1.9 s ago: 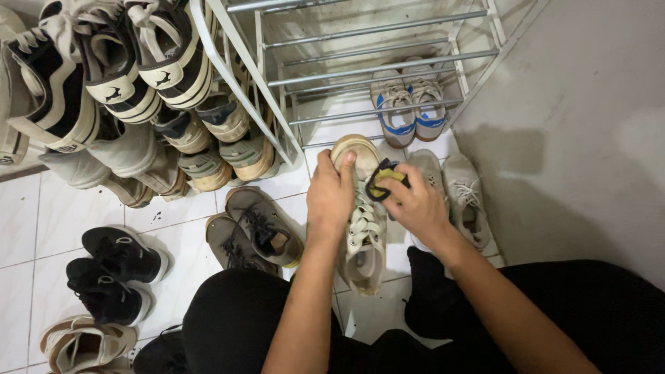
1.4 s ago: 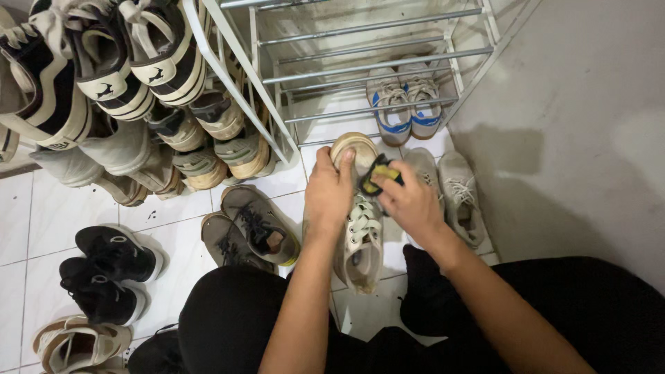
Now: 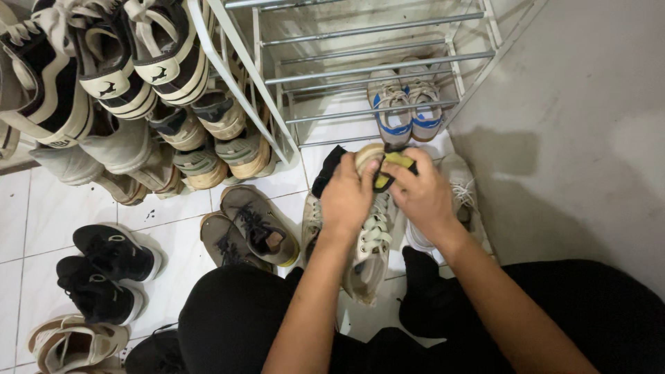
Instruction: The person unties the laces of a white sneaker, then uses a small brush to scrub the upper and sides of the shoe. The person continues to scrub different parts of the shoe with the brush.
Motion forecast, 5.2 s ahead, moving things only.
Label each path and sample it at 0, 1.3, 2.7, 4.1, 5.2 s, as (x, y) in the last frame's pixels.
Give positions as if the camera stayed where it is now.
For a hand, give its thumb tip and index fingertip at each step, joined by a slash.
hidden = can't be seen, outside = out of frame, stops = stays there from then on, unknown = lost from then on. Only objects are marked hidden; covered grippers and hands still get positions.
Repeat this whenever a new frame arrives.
off-white lace-up sneaker: (372, 224) (352, 211) (367, 202) (383, 230) (374, 230)
yellow and dark gray scrubbing brush: (394, 169) (380, 193) (386, 177) (400, 170) (418, 178)
left hand: (372, 162)/(354, 159) (336, 150)/(319, 149) (359, 139)/(343, 144) (377, 164)/(363, 163) (389, 178)/(376, 165)
right hand: (393, 184)/(387, 169) (378, 205)/(378, 192) (385, 191)/(387, 177) (395, 192)/(387, 176) (395, 190)/(405, 157)

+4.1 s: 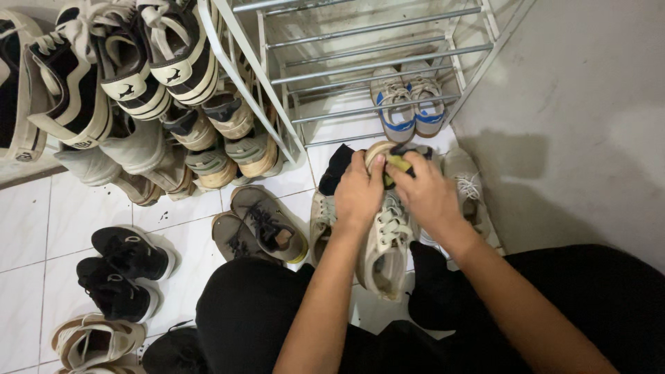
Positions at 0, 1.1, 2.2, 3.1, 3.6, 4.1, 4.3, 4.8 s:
off-white lace-up sneaker: (387, 221) (378, 221) (386, 186) (380, 182) (386, 176) (369, 168) (379, 174) (368, 165)
yellow and dark gray scrubbing brush: (401, 162) (419, 169) (385, 165) (381, 171) (429, 140) (426, 149) (422, 135) (434, 142)
left hand: (378, 156)/(365, 157) (391, 169)/(377, 158) (366, 175)/(360, 186) (360, 167)/(352, 183) (366, 166)/(362, 182) (341, 157)/(342, 176) (355, 162)/(351, 178) (338, 154)/(338, 171)
right hand: (397, 183)/(389, 168) (397, 182)/(406, 150) (378, 184)/(380, 161) (387, 187)/(376, 172) (428, 160)/(423, 138) (427, 164)/(425, 148) (423, 153)/(419, 133) (431, 154)/(431, 137)

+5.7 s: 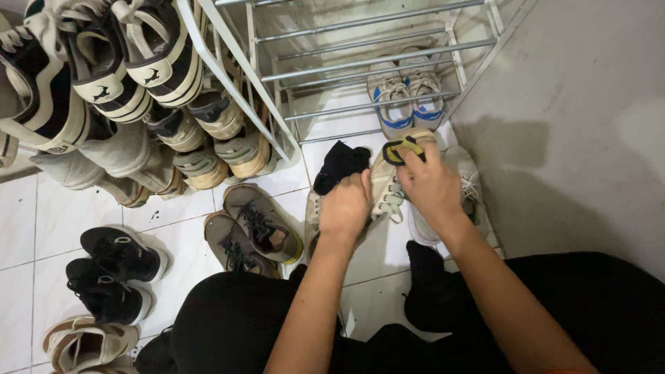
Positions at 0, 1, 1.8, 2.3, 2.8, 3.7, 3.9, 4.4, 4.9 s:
yellow and dark gray scrubbing brush: (403, 152) (379, 171) (394, 154) (372, 172) (402, 152) (368, 182) (369, 182) (409, 148) (426, 143)
left hand: (367, 173)/(358, 189) (362, 182)/(351, 194) (366, 176)/(353, 191) (359, 180)/(350, 191) (367, 176)/(355, 191) (352, 175)/(344, 191) (351, 174)/(343, 191) (356, 175)/(351, 192) (355, 174)/(349, 192)
right hand: (400, 168)/(398, 151) (383, 188)/(376, 173) (397, 172)/(395, 156) (376, 190)/(375, 176) (403, 168)/(405, 155) (371, 199)/(369, 184) (373, 196)/(373, 182) (408, 165)/(408, 150) (431, 159)/(429, 140)

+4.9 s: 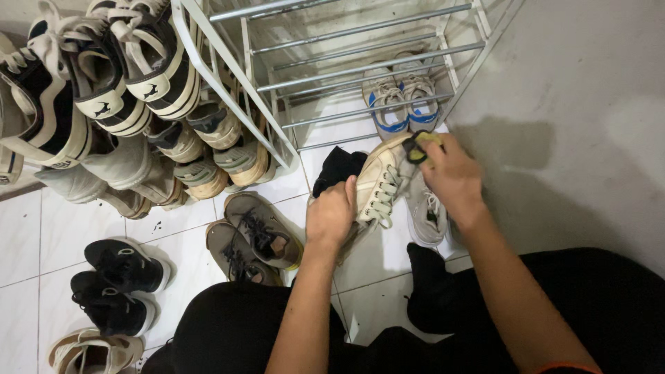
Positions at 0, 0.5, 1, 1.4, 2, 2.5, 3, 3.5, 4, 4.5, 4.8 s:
off-white lace-up sneaker: (377, 187) (374, 193) (377, 188) (372, 192) (367, 187) (360, 181) (365, 184) (367, 189) (366, 188) (370, 182) (372, 179)
yellow and dark gray scrubbing brush: (420, 146) (371, 171) (419, 142) (372, 167) (377, 166) (387, 195) (361, 193) (389, 164) (369, 169) (377, 163) (374, 169)
left hand: (352, 179)/(347, 197) (355, 185)/(345, 195) (360, 183)/(346, 196) (355, 181)/(343, 195) (350, 178)/(341, 195) (340, 178)/(333, 196) (342, 178)/(335, 196) (352, 177)/(343, 194) (349, 179)/(342, 196) (374, 207)/(354, 174) (362, 206)/(342, 198)
right hand: (426, 162)/(423, 143) (373, 188)/(367, 171) (416, 157)/(411, 140) (377, 185)/(370, 170) (381, 185)/(374, 167) (378, 191)/(377, 176) (361, 214)/(361, 196) (378, 185)/(387, 153) (367, 223)/(362, 171) (380, 193)/(370, 174) (379, 196)/(368, 178)

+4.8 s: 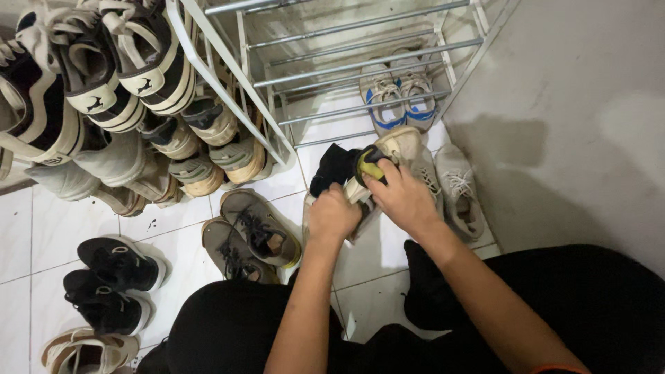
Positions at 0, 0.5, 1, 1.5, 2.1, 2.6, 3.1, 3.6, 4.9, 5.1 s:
off-white lace-up sneaker: (369, 177) (364, 173) (362, 176) (365, 177) (365, 176) (362, 170) (355, 160) (371, 172) (370, 175) (369, 177)
yellow and dark gray scrubbing brush: (371, 167) (365, 172) (379, 168) (389, 156) (392, 149) (383, 160) (368, 179) (400, 148) (362, 182) (395, 153)
left hand: (359, 204)/(338, 196) (355, 194)/(336, 184) (364, 198)/(342, 180) (372, 204)/(341, 176) (372, 202)/(341, 172) (367, 199)/(334, 171) (354, 188)/(327, 167) (378, 200)/(347, 172) (368, 203)/(343, 175) (373, 203)/(345, 172)
right hand: (375, 194)/(365, 176) (360, 197)/(361, 182) (372, 187)/(374, 175) (386, 176)/(381, 159) (391, 167)/(385, 153) (388, 177)/(378, 160) (374, 191)/(362, 177) (406, 159)/(398, 139) (365, 199)/(358, 184) (395, 172)/(392, 150)

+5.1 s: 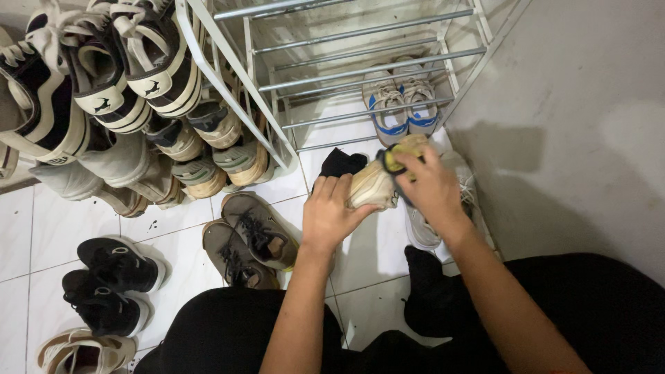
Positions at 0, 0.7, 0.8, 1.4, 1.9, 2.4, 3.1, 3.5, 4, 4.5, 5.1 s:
off-white lace-up sneaker: (373, 182) (371, 174) (369, 171) (375, 181) (378, 177) (364, 161) (375, 172) (375, 179) (373, 170) (372, 168) (379, 170)
yellow and dark gray scrubbing brush: (399, 158) (372, 179) (360, 184) (386, 172) (413, 148) (377, 176) (369, 181) (412, 151) (364, 185) (410, 164) (426, 140)
left hand: (376, 208)/(349, 176) (367, 203)/(344, 174) (362, 202)/(343, 174) (377, 209)/(350, 177) (378, 204)/(348, 174) (362, 196)/(331, 172) (372, 206)/(347, 175) (377, 209)/(347, 174) (363, 200)/(343, 173) (372, 198)/(342, 171) (379, 200)/(344, 173)
right hand: (399, 177)/(396, 155) (365, 193)/(366, 180) (361, 197)/(361, 185) (375, 179)/(376, 169) (404, 159)/(407, 146) (371, 184)/(370, 169) (367, 193)/(367, 181) (403, 163)/(407, 150) (361, 198)/(359, 186) (405, 168)/(406, 154) (418, 149)/(423, 136)

